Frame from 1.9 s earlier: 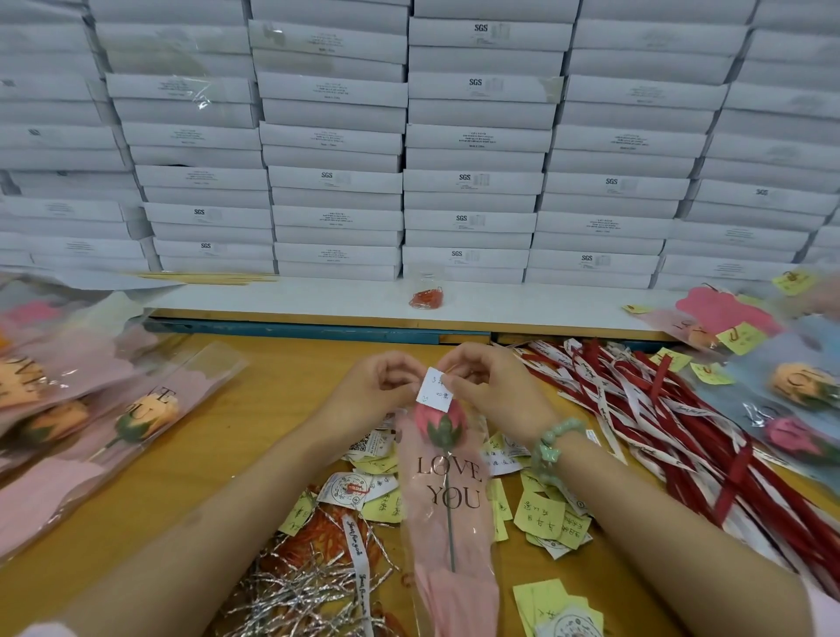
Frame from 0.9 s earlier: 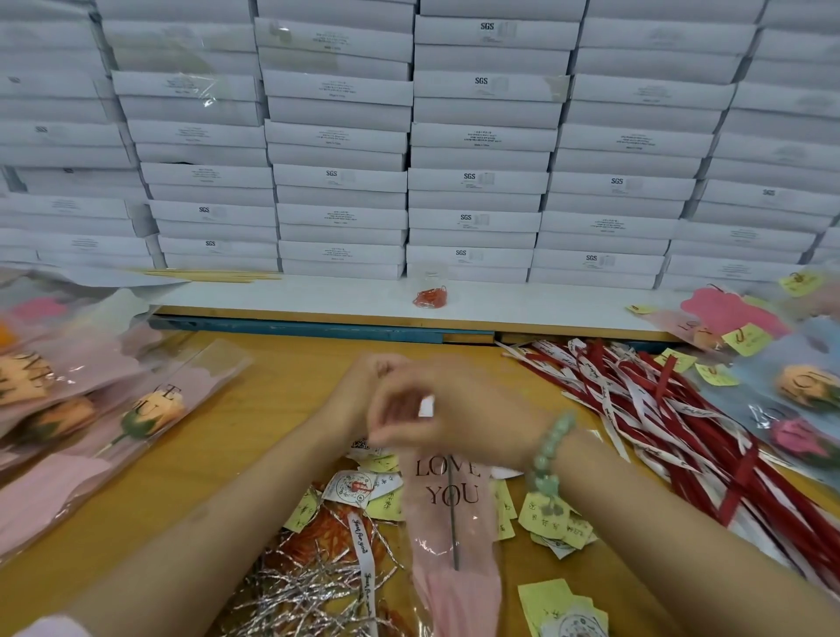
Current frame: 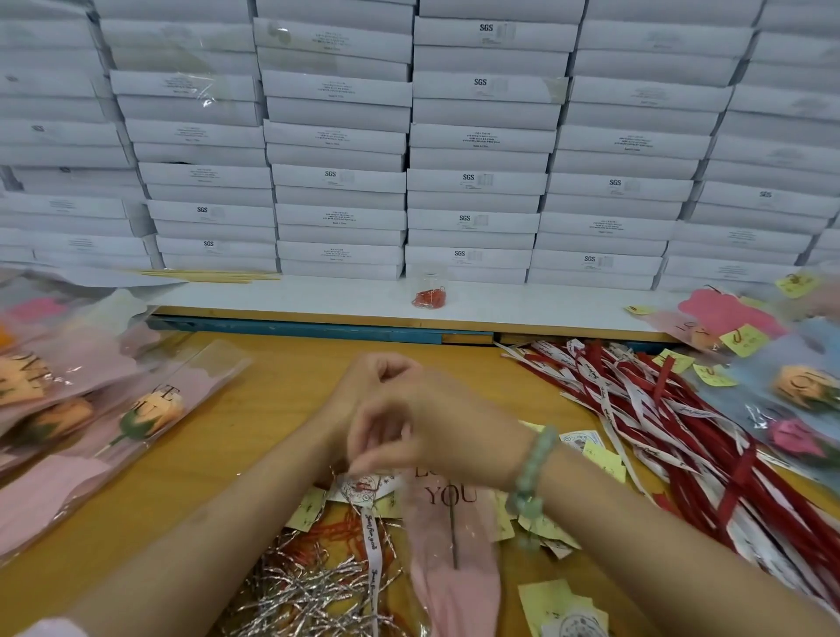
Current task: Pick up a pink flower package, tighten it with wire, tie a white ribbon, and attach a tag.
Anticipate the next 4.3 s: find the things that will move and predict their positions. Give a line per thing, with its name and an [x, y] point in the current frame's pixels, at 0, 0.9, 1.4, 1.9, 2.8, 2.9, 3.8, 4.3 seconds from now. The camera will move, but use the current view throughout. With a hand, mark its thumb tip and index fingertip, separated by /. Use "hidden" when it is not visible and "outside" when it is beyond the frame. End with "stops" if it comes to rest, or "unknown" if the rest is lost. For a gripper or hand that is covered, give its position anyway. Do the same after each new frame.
red paper clip: hidden [444, 382] [446, 376] [456, 364] [455, 366] [455, 366] [439, 379] [437, 386]
right hand: [348, 468]/[348, 459] [444, 376]/[443, 388] [443, 370]/[443, 381] [456, 360]/[454, 363] [459, 368]/[444, 363] [457, 369]/[444, 361] [443, 363]/[437, 358] [433, 371]/[435, 369]

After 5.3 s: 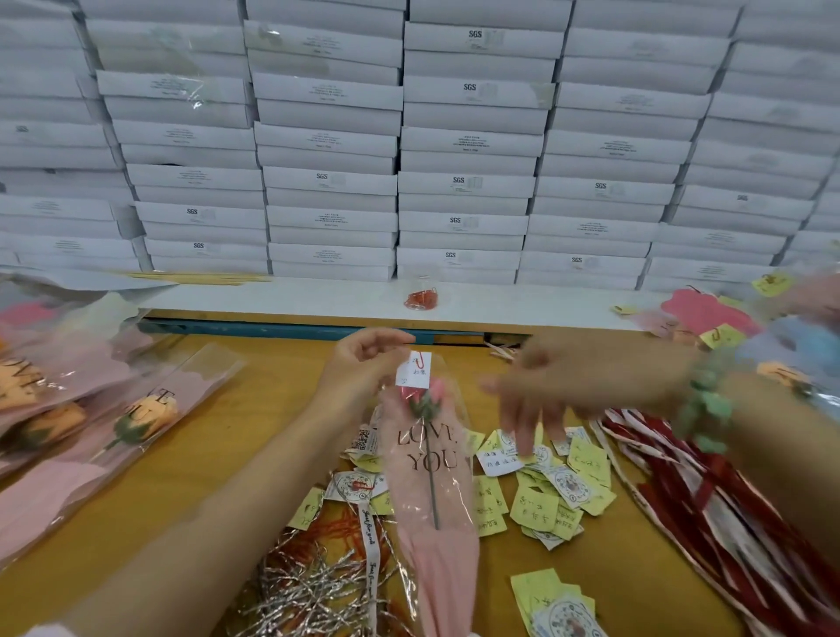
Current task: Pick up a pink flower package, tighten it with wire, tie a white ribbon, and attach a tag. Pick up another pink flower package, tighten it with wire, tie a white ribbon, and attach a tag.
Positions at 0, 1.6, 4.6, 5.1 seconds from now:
pink rose in pink LOVE YOU sleeve: [434, 502] hidden [829, 288] [829, 288]

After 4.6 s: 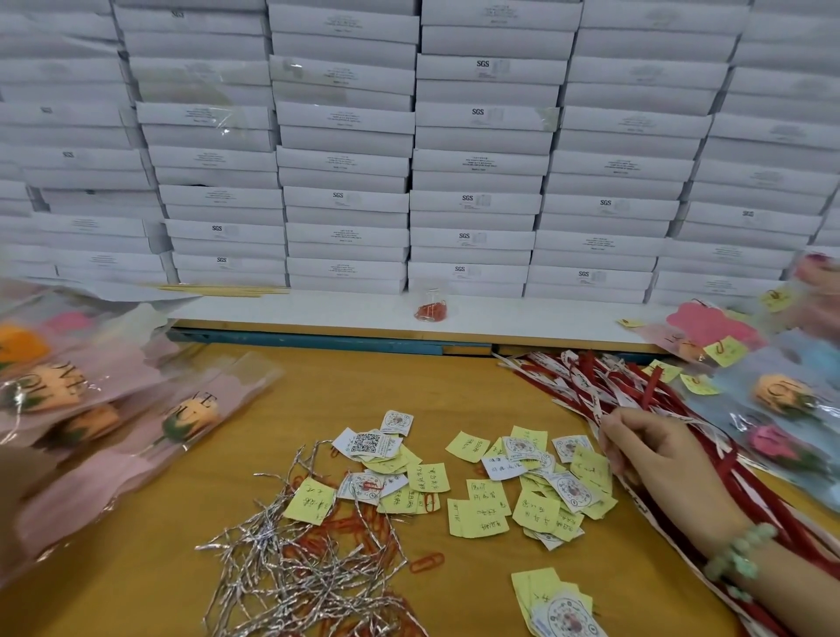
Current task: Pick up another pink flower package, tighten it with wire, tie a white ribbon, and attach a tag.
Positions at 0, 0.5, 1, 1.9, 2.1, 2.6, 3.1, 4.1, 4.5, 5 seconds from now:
orange rose in pink LOVE YOU sleeve: [105, 475] hidden hidden [450, 463] stops

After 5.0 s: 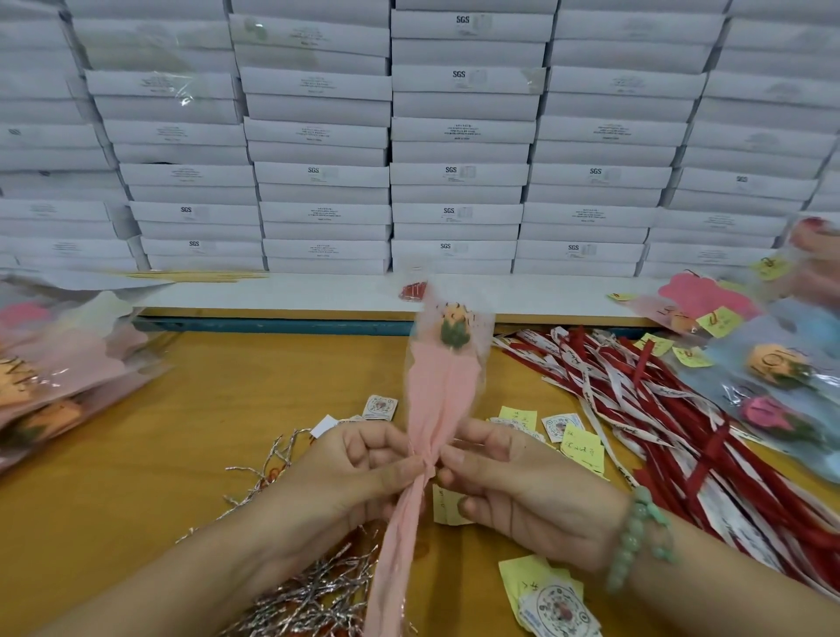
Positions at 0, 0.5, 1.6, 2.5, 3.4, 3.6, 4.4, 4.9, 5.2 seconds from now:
orange rose in pink LOVE YOU sleeve: [425, 453] [429, 457] [420, 450] [407, 446] stops
left hand: [430, 490]/[431, 468] [447, 499]/[449, 478] [430, 492]/[419, 469] [416, 482]/[406, 458] [411, 477]/[404, 456] [412, 477]/[404, 451] [408, 474]/[399, 452] stops
right hand: [439, 462]/[403, 445] [429, 464]/[414, 443] [428, 509]/[433, 520] [418, 500]/[417, 498] [400, 524]/[371, 505] [403, 520]/[378, 499] [390, 539]/[387, 518] [412, 530]/[415, 528] [410, 522]/[415, 502]

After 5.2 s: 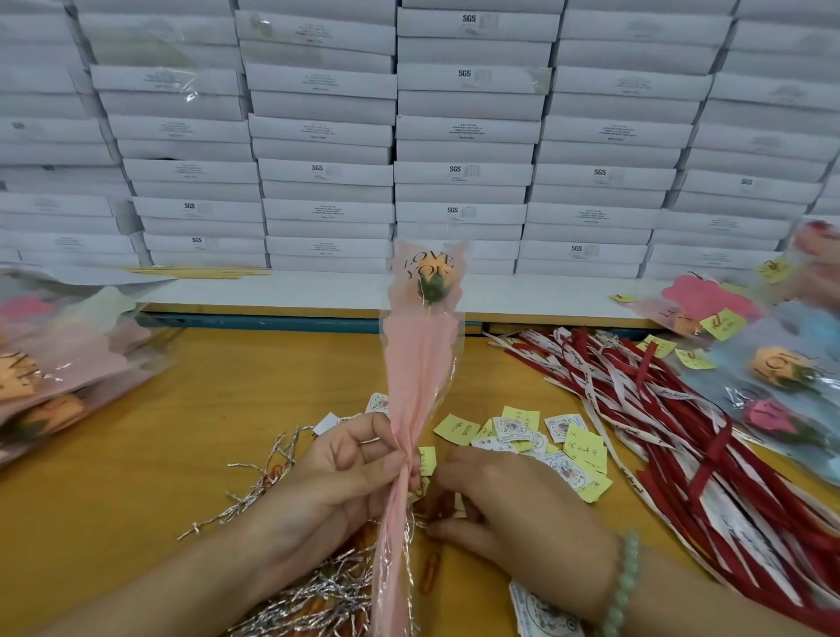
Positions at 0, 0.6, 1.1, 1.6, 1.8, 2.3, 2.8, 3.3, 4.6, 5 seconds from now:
orange rose in pink LOVE YOU sleeve: [407, 443] [406, 441] [413, 442] [409, 442] [409, 443] [413, 446] [419, 450] [420, 450] stops
silver twist wire: hidden hidden [442, 458] [465, 405] [494, 371] [421, 460] [421, 474] [421, 446] [401, 465] [420, 462]
left hand: [411, 469]/[404, 444] [415, 470]/[407, 449] [424, 475]/[412, 460] [417, 470]/[407, 454] [415, 472]/[404, 452] [417, 474]/[419, 456] [428, 480]/[411, 468] [427, 479]/[417, 471] [434, 481]/[425, 466] [412, 467]/[422, 462]
right hand: [413, 521]/[418, 501] [433, 494]/[437, 497] [451, 470]/[435, 467] [477, 421]/[465, 421] [506, 390]/[492, 392] [428, 457]/[434, 473] [428, 476]/[439, 486] [451, 436]/[428, 431] [447, 471]/[424, 470] [445, 456]/[421, 452]

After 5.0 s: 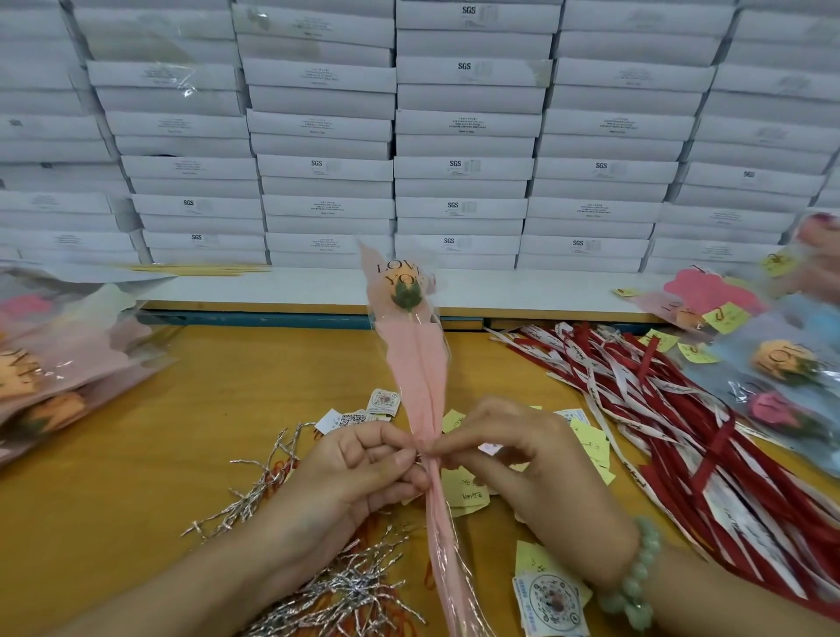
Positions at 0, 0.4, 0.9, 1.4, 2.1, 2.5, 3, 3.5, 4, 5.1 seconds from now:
left hand: [414, 462]/[425, 457] [425, 464]/[424, 449] [431, 468]/[429, 457] [436, 476]/[434, 460] [441, 455]/[446, 440] [436, 457]/[445, 440] [433, 471]/[442, 446] [433, 462]/[441, 439] [437, 465]/[445, 445] [439, 468]/[451, 431]
right hand: [447, 451]/[423, 448] [442, 465]/[424, 446] [442, 457]/[427, 438] [442, 456]/[430, 436] [433, 473]/[436, 444] [437, 460]/[437, 449] [438, 465]/[442, 455] [439, 480]/[430, 455] [438, 473]/[425, 462] [445, 464]/[432, 458]

